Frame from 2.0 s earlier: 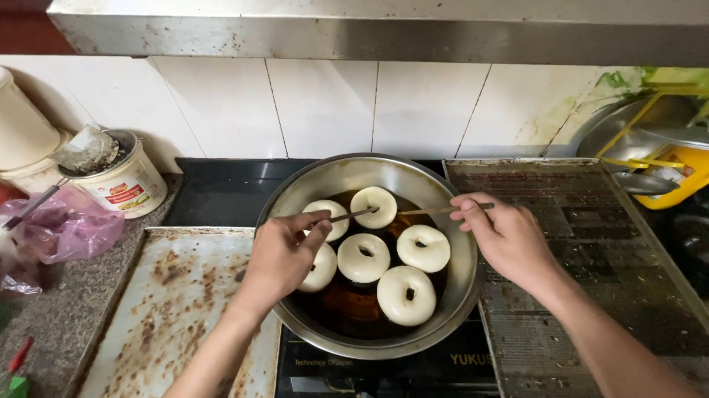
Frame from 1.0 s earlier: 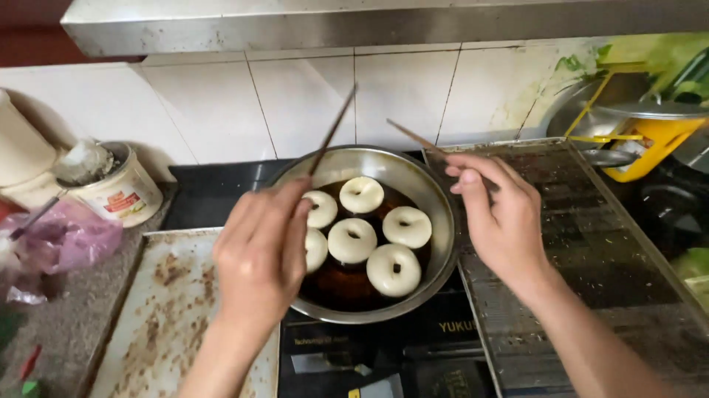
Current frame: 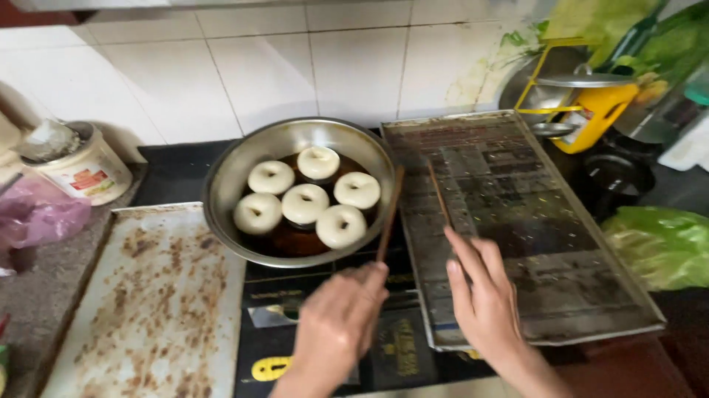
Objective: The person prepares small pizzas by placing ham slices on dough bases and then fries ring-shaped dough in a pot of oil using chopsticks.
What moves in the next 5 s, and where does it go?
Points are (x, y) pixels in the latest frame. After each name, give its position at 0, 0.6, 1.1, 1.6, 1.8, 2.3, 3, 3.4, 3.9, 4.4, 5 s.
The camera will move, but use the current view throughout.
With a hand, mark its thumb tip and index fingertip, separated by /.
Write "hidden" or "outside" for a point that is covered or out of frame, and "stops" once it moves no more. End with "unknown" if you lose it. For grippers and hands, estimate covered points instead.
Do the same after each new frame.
wooden chopstick: (390, 217) (444, 292) (448, 300) (459, 311) stops
wooden chopstick: (441, 199) (472, 292) (453, 300) (463, 309) stops
silver stove knob: (292, 308) (292, 308) (292, 308) (292, 308) (292, 308) (292, 308) (292, 308) (292, 308) (292, 308) (314, 315) (314, 304)
left hand: (385, 292)/(384, 266) (475, 379)/(478, 352) outside/(475, 367) outside outside outside outside/(333, 382) outside/(334, 392) outside (317, 342)/(304, 340) (322, 321)/(303, 316)
right hand: (454, 266)/(449, 233) (494, 376)/(490, 338) (477, 376)/(474, 334) outside outside outside (355, 386)/(367, 360) (362, 371)/(372, 364) stops

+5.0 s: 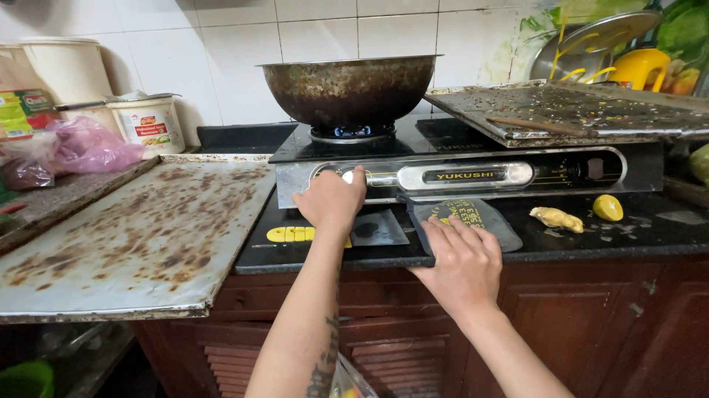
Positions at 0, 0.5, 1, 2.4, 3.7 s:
left hand: (362, 170)/(338, 188) (360, 170)/(338, 187) (360, 170)/(339, 188) (364, 168)/(339, 190) (366, 216)/(349, 214)

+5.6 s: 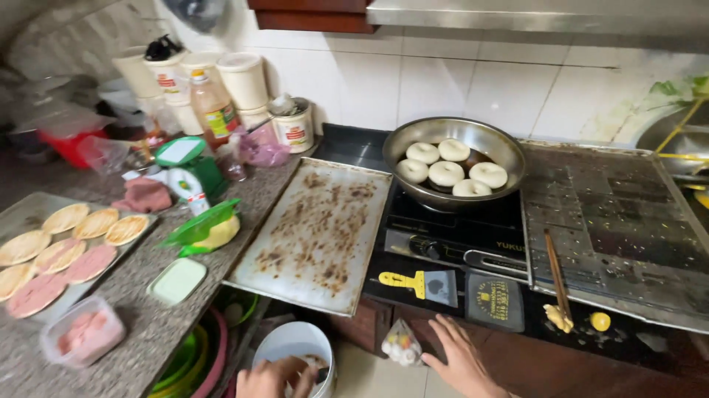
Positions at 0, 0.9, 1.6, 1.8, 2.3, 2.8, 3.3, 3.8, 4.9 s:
left hand: (317, 371)/(311, 375) (417, 313)/(419, 306) (434, 288)/(425, 283) (432, 263)/(415, 270) (439, 252)/(424, 260) stops
right hand: (424, 353)/(431, 318) (457, 328)/(474, 300) (447, 322)/(472, 312) stops

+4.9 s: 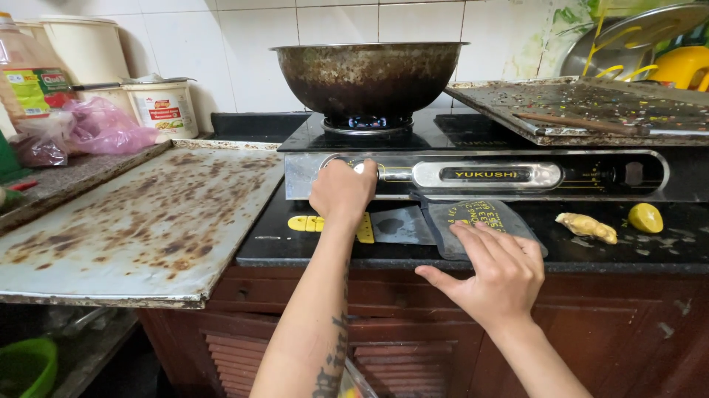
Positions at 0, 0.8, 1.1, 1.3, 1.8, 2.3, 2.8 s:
left hand: (367, 162)/(354, 186) (368, 161)/(355, 185) (368, 160)/(354, 184) (368, 160)/(355, 185) (372, 158)/(354, 187) (376, 235)/(358, 236) (373, 282)/(353, 249)

